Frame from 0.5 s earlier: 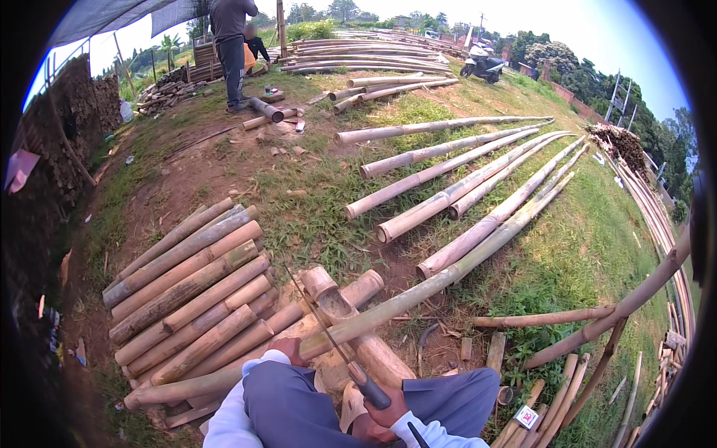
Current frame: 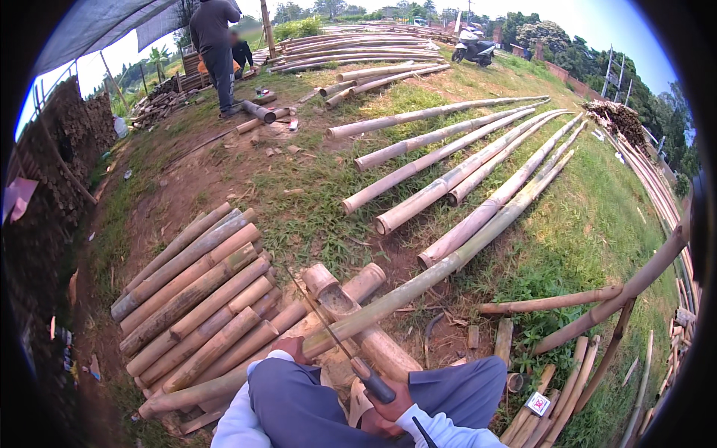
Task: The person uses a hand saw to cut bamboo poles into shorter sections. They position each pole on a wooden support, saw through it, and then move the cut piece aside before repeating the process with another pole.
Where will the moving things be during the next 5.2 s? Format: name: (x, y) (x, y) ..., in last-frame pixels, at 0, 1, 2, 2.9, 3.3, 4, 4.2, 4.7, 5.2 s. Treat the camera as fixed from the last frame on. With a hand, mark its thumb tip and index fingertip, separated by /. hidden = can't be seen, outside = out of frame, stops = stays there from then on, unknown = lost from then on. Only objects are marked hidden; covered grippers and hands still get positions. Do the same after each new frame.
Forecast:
hand saw: (342, 347) (344, 350) (351, 364) (440, 301) (512, 291) (492, 293) (489, 297) (474, 302) (474, 302)
long green bamboo pole: (454, 262) (454, 262) (454, 262) (454, 262) (454, 262) (459, 260) (450, 259) (380, 299) (358, 325)
short green bamboo section: (224, 384) (220, 385) (252, 372) (201, 341) (199, 335) (208, 336) stops
left hand: (311, 364)/(300, 345) (309, 364)/(297, 342) (293, 359)/(280, 338) (244, 312)/(237, 290) (261, 309)/(258, 281) (381, 331)/(371, 312) (359, 329)/(354, 308) (210, 381)/(209, 360) (207, 401)/(195, 373)
right hand: (364, 393)/(368, 381) (364, 396)/(366, 383) (388, 417)/(386, 409) (457, 366)/(460, 369) (508, 340)/(512, 341) (459, 328)/(469, 313) (456, 344)/(463, 327) (423, 339)/(420, 327) (340, 378)/(333, 369)

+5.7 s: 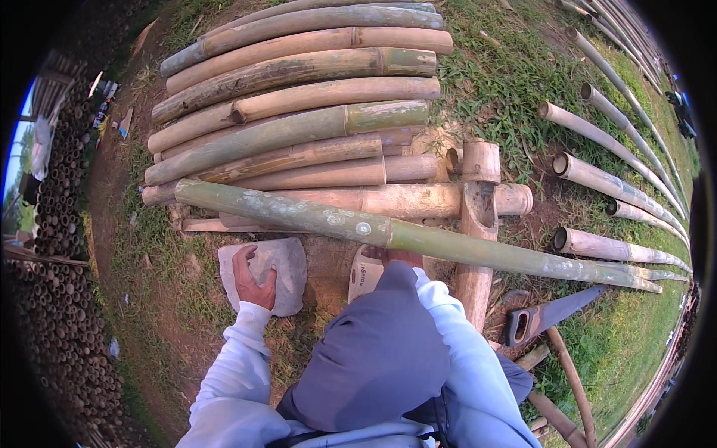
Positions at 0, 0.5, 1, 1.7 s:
thin tan bamboo slat: (247, 226) (247, 226) (247, 226) (254, 241)
left hand: (270, 269)/(254, 247) (316, 261)/(315, 258) (302, 240)/(309, 247) (307, 233)/(314, 227)
right hand: (384, 255)/(383, 241) (385, 243)/(384, 232) (390, 252)/(386, 242) (412, 277)/(413, 254)

